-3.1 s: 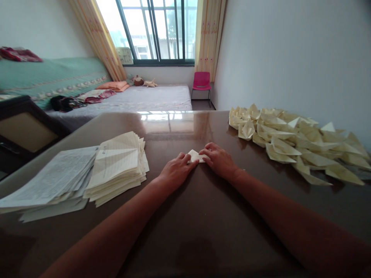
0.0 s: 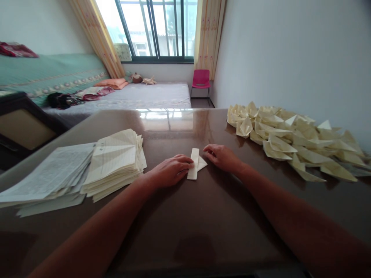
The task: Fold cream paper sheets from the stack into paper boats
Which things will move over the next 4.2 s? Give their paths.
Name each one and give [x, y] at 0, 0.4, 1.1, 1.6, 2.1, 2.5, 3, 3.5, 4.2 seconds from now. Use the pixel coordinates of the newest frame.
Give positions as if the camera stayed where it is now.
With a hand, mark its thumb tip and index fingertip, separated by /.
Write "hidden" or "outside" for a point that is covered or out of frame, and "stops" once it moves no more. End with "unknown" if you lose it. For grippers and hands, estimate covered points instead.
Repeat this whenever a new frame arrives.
folded cream paper boat: [196, 164] [194, 164] [196, 166] [191, 164] [190, 167] [187, 169] [186, 169] [194, 152] [191, 150]
left hand: [188, 171]/[197, 170] [189, 167]/[199, 168] [192, 167]/[190, 164] [189, 168]/[186, 155] [189, 172]/[192, 158] [191, 165]/[187, 163] [190, 164]/[189, 162] [182, 152]/[182, 149] [180, 149]/[181, 150]
right hand: [206, 154]/[204, 153] [204, 164]/[196, 154] [198, 158]/[195, 155] [200, 162]/[197, 156] [201, 165]/[192, 159] [200, 161]/[197, 159] [198, 167]/[197, 166] [206, 156]/[206, 156] [201, 154]/[204, 155]

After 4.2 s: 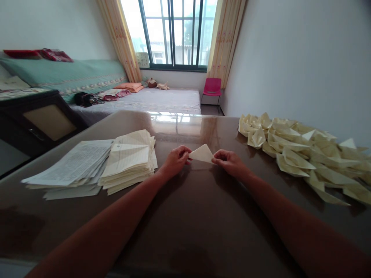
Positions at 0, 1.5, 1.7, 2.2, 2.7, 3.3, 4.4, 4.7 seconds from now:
folded cream paper boat: [202, 154] [203, 151] [202, 156] [201, 161] [204, 164] [204, 169] stops
left hand: [191, 153]/[192, 154] [195, 151]/[197, 152] [200, 159]/[201, 144] [203, 162]/[207, 150] [207, 168]/[210, 156] [202, 164]/[205, 161] [200, 173]/[202, 174] [198, 173]/[199, 173]
right hand: [212, 160]/[214, 161] [210, 155]/[213, 163] [205, 161]/[210, 171] [206, 165]/[205, 152] [204, 170]/[202, 152] [208, 164]/[203, 152] [219, 171]/[212, 173] [210, 170]/[207, 165]

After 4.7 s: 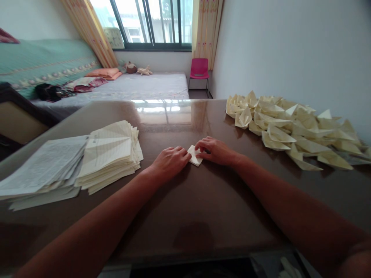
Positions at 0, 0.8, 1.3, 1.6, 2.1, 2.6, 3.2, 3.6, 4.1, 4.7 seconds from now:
left hand: [186, 160]/[187, 160] [188, 161]/[186, 163] [187, 161]/[185, 161] [188, 160]/[185, 162] [187, 153]/[185, 156] [187, 151]/[182, 156] [189, 158]/[196, 154] [187, 157]/[197, 154] [183, 160]/[192, 159] [186, 166]/[191, 168]
right hand: [198, 156]/[195, 151] [204, 154]/[200, 154] [202, 163]/[196, 158] [202, 157]/[196, 157] [197, 148]/[199, 151] [193, 147]/[199, 149] [196, 147]/[199, 146] [200, 148]/[201, 147] [198, 153]/[203, 151] [199, 155]/[204, 153]

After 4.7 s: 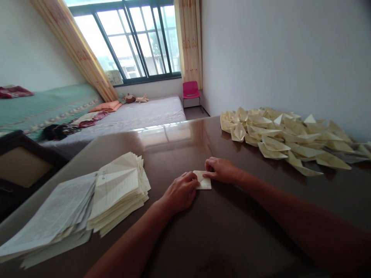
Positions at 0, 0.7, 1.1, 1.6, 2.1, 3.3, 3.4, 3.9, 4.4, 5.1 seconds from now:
folded cream paper boat: [202, 180] [200, 168] [201, 179] [194, 160] [195, 165] stops
left hand: [194, 190]/[199, 191] [191, 178]/[195, 174] [193, 175]/[195, 174] [187, 166]/[188, 166] [190, 170]/[189, 163] [189, 169]/[193, 163] [190, 171]/[195, 164] [190, 175]/[196, 169] [186, 177]/[192, 173] [184, 173]/[193, 166]
right hand: [204, 175]/[209, 172] [202, 161]/[206, 157] [198, 170]/[203, 163] [199, 170]/[197, 163] [203, 166]/[202, 168] [202, 166]/[200, 164] [201, 165]/[199, 165] [206, 170]/[198, 166] [213, 175]/[203, 169] [199, 171]/[195, 163]

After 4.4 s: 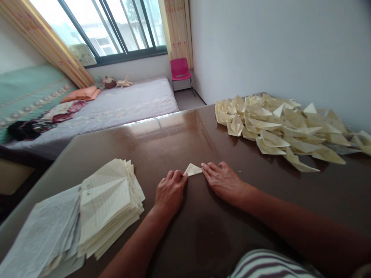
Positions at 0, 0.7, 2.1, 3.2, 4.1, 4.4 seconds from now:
left hand: [183, 183]/[188, 176] [181, 179]/[189, 170] [184, 179]/[186, 177] [190, 190]/[195, 184] stops
right hand: [211, 178]/[200, 171] [195, 175]/[191, 165] [198, 177]/[193, 172] [201, 184]/[193, 180] [201, 189]/[196, 184] [201, 183]/[195, 176]

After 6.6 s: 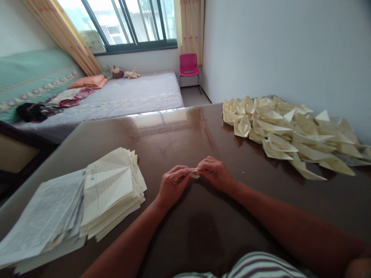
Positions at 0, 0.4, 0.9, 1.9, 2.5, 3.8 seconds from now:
folded cream paper boat: [195, 173] [194, 174] [186, 163] [193, 159] [189, 164] [192, 166]
left hand: [192, 175]/[195, 172] [191, 174]/[194, 172] [177, 163]/[179, 160] [177, 163]/[179, 161] [185, 168]/[184, 161] [190, 172]/[188, 168]
right hand: [196, 173]/[198, 175] [196, 171]/[198, 175] [202, 158]/[200, 160] [206, 155]/[208, 156] [202, 160]/[205, 161] [196, 171]/[197, 169]

